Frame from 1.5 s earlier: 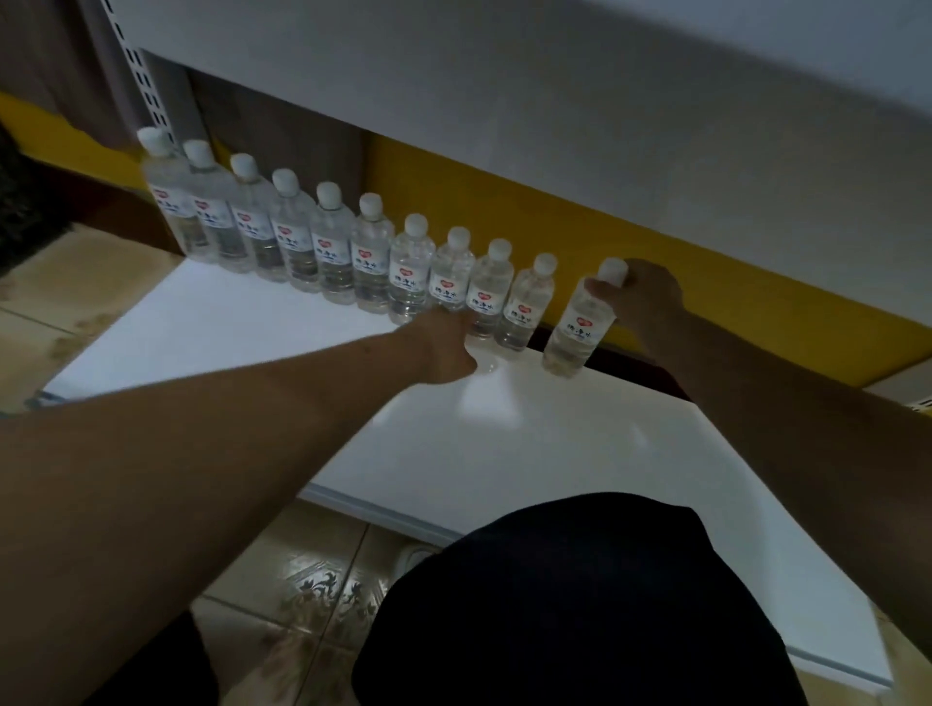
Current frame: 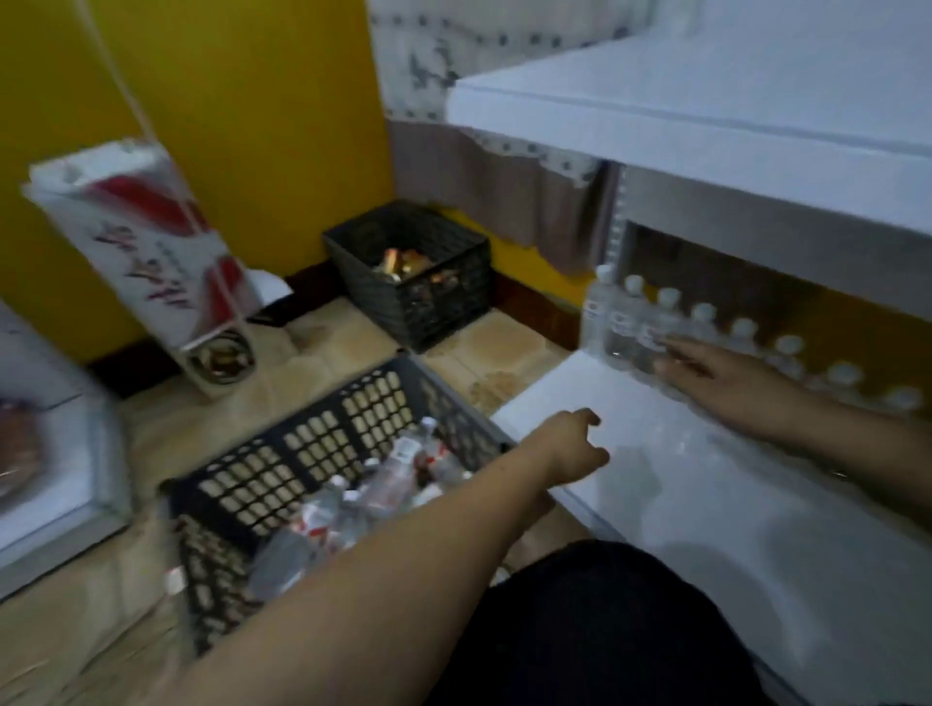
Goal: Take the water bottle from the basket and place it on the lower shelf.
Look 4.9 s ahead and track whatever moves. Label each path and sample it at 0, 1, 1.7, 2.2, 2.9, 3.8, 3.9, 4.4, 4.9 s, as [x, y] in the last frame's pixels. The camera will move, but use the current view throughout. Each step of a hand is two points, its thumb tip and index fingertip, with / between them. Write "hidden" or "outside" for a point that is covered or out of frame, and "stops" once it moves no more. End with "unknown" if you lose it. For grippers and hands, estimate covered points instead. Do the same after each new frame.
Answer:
water bottle with white heart-logo label: hidden [355, 544] [444, 406] [541, 311] [585, 331] [574, 319] stops
left hand: [603, 449]/[591, 418] [315, 585]/[307, 548] [405, 386]/[420, 327] [571, 390]/[555, 359] [569, 379]/[552, 363] [563, 359]/[556, 339] [564, 358]/[558, 341] [570, 348]/[561, 338] [570, 362]/[557, 342]
right hand: [651, 357]/[644, 339] [375, 482]/[374, 473] [415, 433]/[429, 400] [537, 282]/[532, 292] [563, 296]/[587, 306] [559, 290]/[574, 288] stops

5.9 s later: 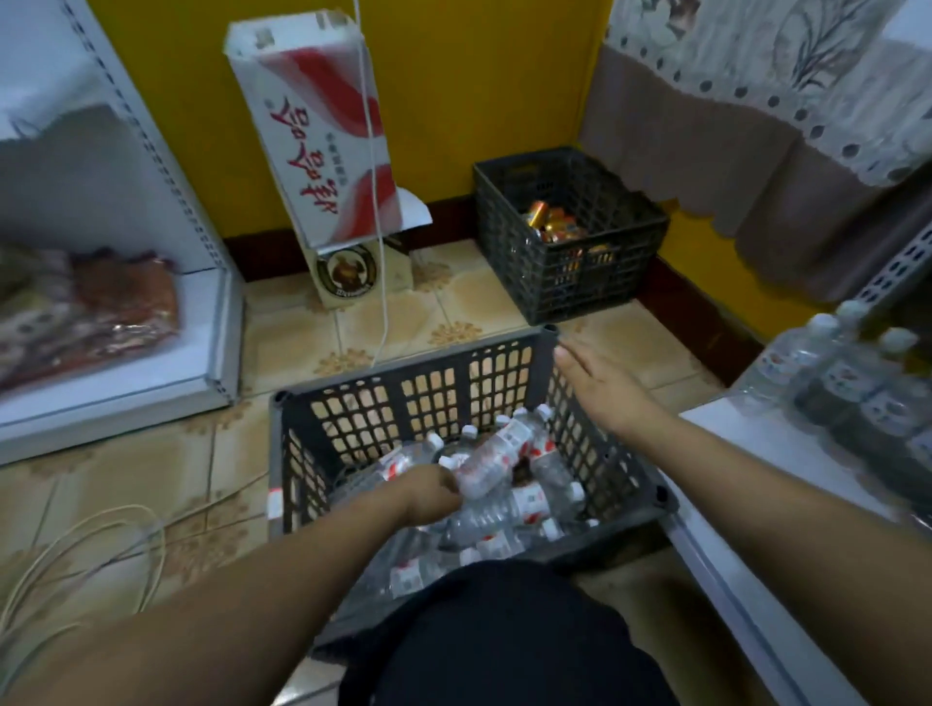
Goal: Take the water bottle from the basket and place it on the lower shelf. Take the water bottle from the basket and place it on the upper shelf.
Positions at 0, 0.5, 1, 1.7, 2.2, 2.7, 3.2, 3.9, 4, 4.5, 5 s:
water bottle with red and white label: [418, 574] [420, 577] [466, 472] [849, 427] outside outside hidden outside outside outside outside
left hand: [459, 498]/[456, 498] [458, 581]/[460, 548] [447, 414]/[457, 411] [847, 357]/[786, 348] outside/[903, 362] outside unknown
right hand: [549, 344]/[554, 335] [530, 527]/[543, 524] [508, 502]/[514, 445] [780, 468]/[777, 449] [922, 494]/[888, 445] outside unknown

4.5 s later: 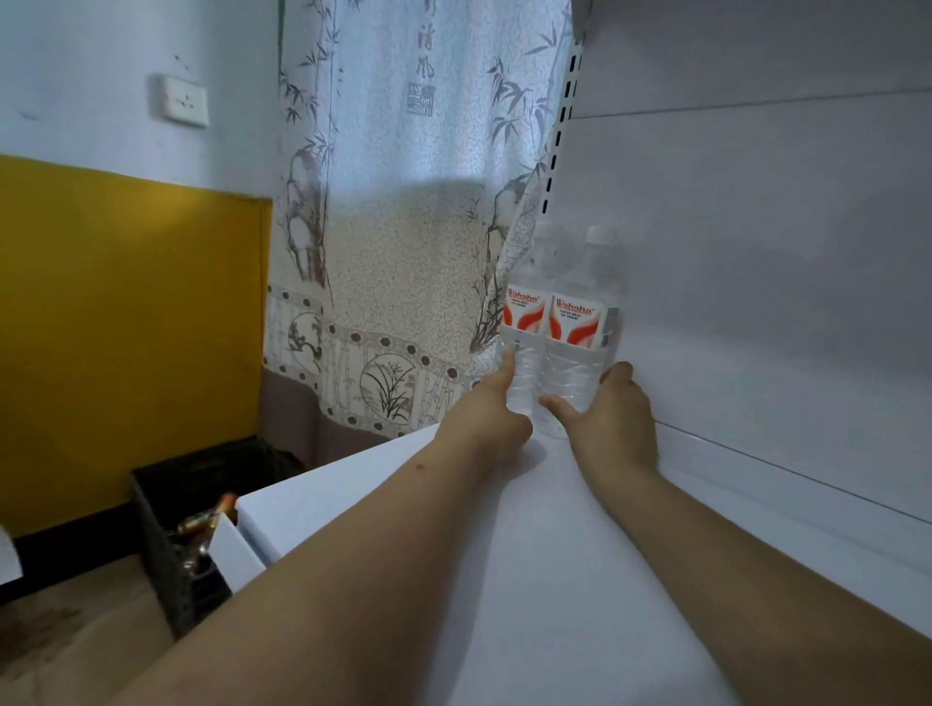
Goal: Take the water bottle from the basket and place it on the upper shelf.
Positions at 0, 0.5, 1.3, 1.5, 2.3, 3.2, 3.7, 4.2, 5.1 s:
water bottle with red and white label: outside outside outside outside outside outside [771, 458] [655, 365] [640, 349]
left hand: [514, 414]/[515, 338] [522, 414]/[526, 366] outside outside outside outside [611, 585]/[578, 568] [578, 467]/[541, 387] [571, 440]/[530, 367]
right hand: [542, 394]/[602, 376] [550, 403]/[616, 381] outside outside outside unknown

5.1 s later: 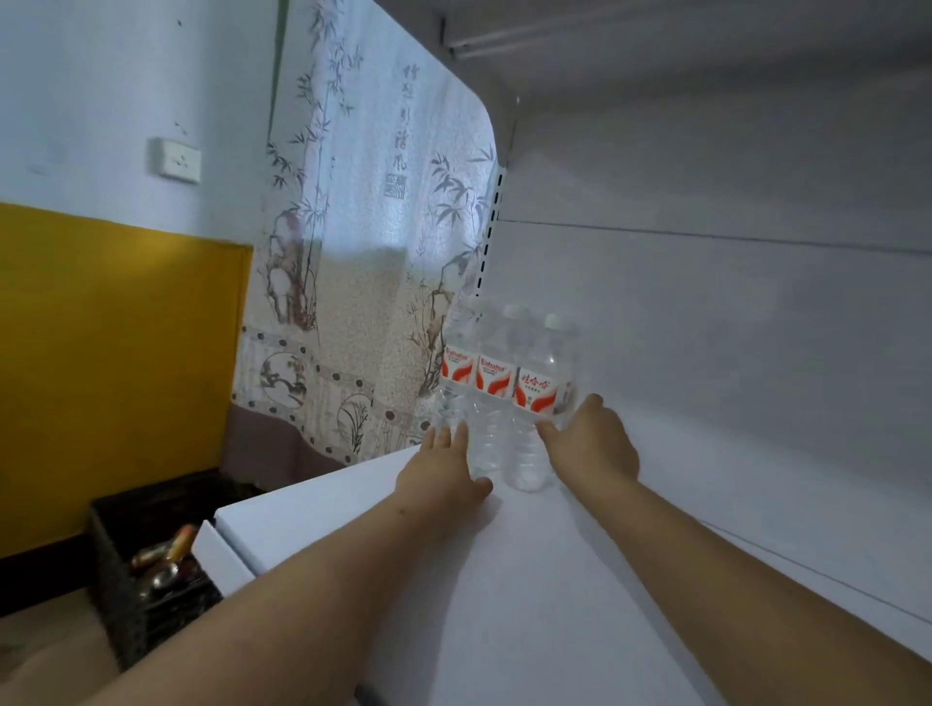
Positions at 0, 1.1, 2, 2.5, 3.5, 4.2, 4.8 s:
water bottle with red and white label: outside outside outside outside [539, 478] [581, 418] [585, 420]
left hand: [488, 472]/[461, 412] outside outside outside [559, 636]/[499, 513] [549, 503]/[528, 437] [556, 511]/[557, 425]
right hand: [538, 417]/[577, 412] outside outside outside [504, 431]/[571, 356] [560, 396]/[604, 360] [570, 399]/[616, 376]

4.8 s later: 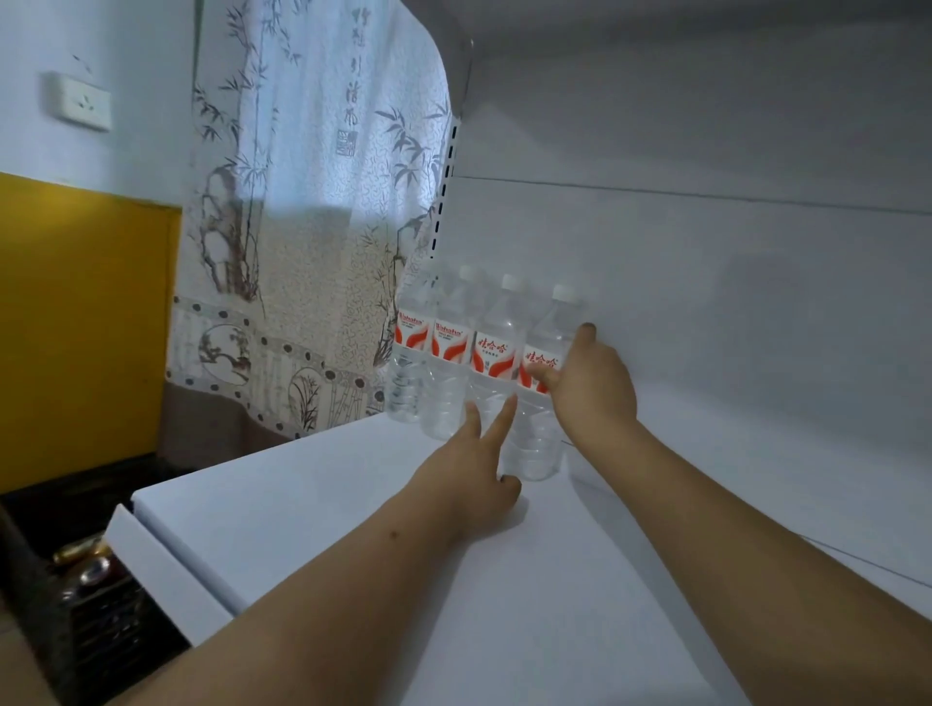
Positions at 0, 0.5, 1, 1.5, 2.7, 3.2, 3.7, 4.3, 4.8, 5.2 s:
water bottle with red and white label: outside outside outside outside outside outside hidden [691, 489] [623, 412] [615, 405]
left hand: [514, 473]/[515, 387] [515, 421]/[471, 373] outside/[43, 533] outside outside outside outside [577, 637]/[536, 524] [586, 531]/[576, 420] [571, 527]/[581, 428]
right hand: [528, 362]/[573, 338] [537, 323]/[582, 285] outside/[132, 350] outside outside outside outside/[262, 420] [652, 422]/[701, 348] [592, 378]/[635, 320] [590, 433]/[630, 395]

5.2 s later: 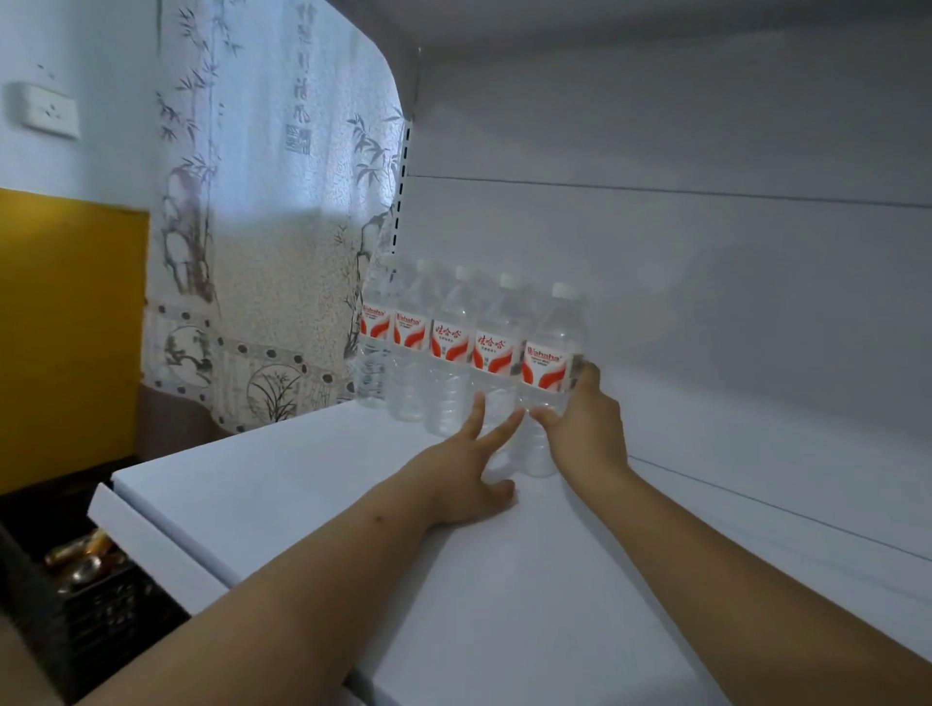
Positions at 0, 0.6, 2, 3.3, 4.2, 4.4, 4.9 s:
water bottle with red and white label: hidden hidden outside [39, 665] [638, 427] [608, 405] [595, 394]
left hand: [515, 491]/[524, 403] [480, 455]/[469, 397] outside outside [570, 570]/[535, 535] [557, 532]/[530, 526] [551, 528]/[529, 529]
right hand: [533, 408]/[570, 372] [523, 351]/[559, 339] outside outside [622, 424]/[673, 354] [592, 399]/[639, 341] [578, 398]/[632, 343]

